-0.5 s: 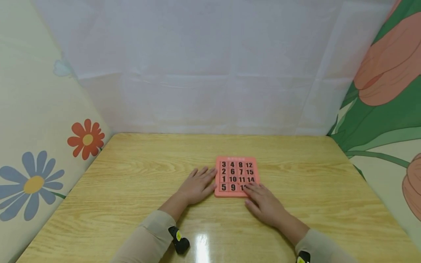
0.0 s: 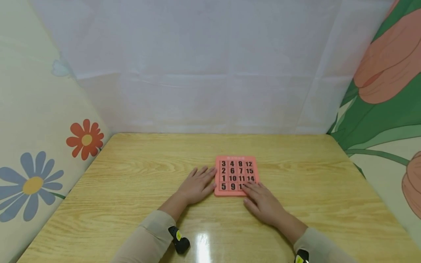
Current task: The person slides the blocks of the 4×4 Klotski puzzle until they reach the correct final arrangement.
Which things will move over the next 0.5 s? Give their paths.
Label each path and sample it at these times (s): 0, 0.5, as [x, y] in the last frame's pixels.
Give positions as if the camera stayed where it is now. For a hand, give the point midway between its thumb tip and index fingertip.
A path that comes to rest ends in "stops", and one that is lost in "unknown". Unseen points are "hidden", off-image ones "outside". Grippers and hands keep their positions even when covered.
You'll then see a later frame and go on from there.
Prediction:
right hand: [229, 192] [233, 184]

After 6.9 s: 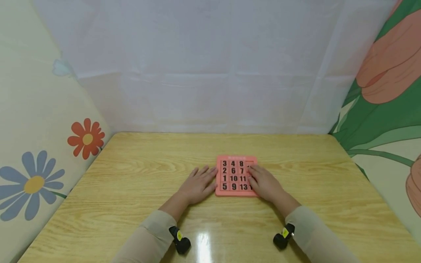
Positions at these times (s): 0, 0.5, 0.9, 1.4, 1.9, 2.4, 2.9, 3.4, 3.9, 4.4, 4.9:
pink number 8 tile: [241, 164] [241, 164] [241, 164] [241, 164] [242, 163] [245, 164] [248, 163] stops
right hand: [234, 171] [234, 174] [234, 174] [228, 171] [222, 168] [225, 168] [228, 168] [231, 168] [230, 167] [216, 168] [217, 167]

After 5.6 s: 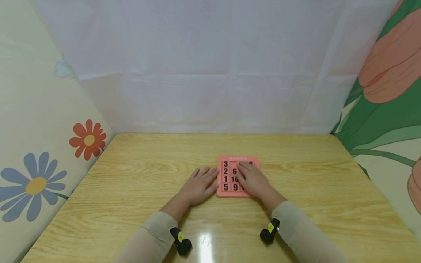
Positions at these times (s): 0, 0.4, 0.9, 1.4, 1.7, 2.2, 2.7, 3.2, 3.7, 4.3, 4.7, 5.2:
pink number 3 tile: [226, 164] [226, 164] [226, 164] [226, 164] [226, 164] [230, 164] [232, 164] stops
right hand: [223, 168] [225, 168] [224, 168] [213, 168] [211, 169] [215, 168] unknown

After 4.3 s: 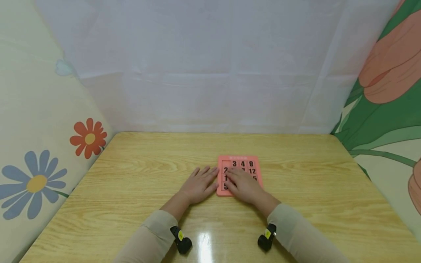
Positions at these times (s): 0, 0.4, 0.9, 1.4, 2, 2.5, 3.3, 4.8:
right hand: [211, 175] [211, 172] [211, 169] [212, 169] [213, 177] [213, 185] stops

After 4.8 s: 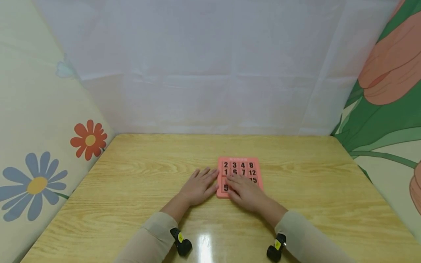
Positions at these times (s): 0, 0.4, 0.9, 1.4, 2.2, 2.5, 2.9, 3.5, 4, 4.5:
pink number 5 tile: [226, 188] [226, 188] [226, 186] [226, 182] stops
pink number 9 tile: hidden hidden hidden hidden hidden hidden hidden [235, 188] [230, 188] [226, 188]
right hand: [212, 184] [213, 194] [212, 192] [212, 189] [212, 186] [212, 186] [216, 189] [222, 193] [217, 192] [213, 192]

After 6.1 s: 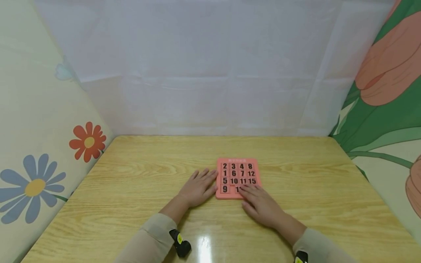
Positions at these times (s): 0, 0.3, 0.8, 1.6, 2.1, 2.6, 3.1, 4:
pink number 14 tile: hidden hidden hidden [253, 189] [251, 190] [247, 190] stops
right hand: [226, 195] [223, 195] [221, 195] [235, 195] [238, 195] [233, 195] unknown

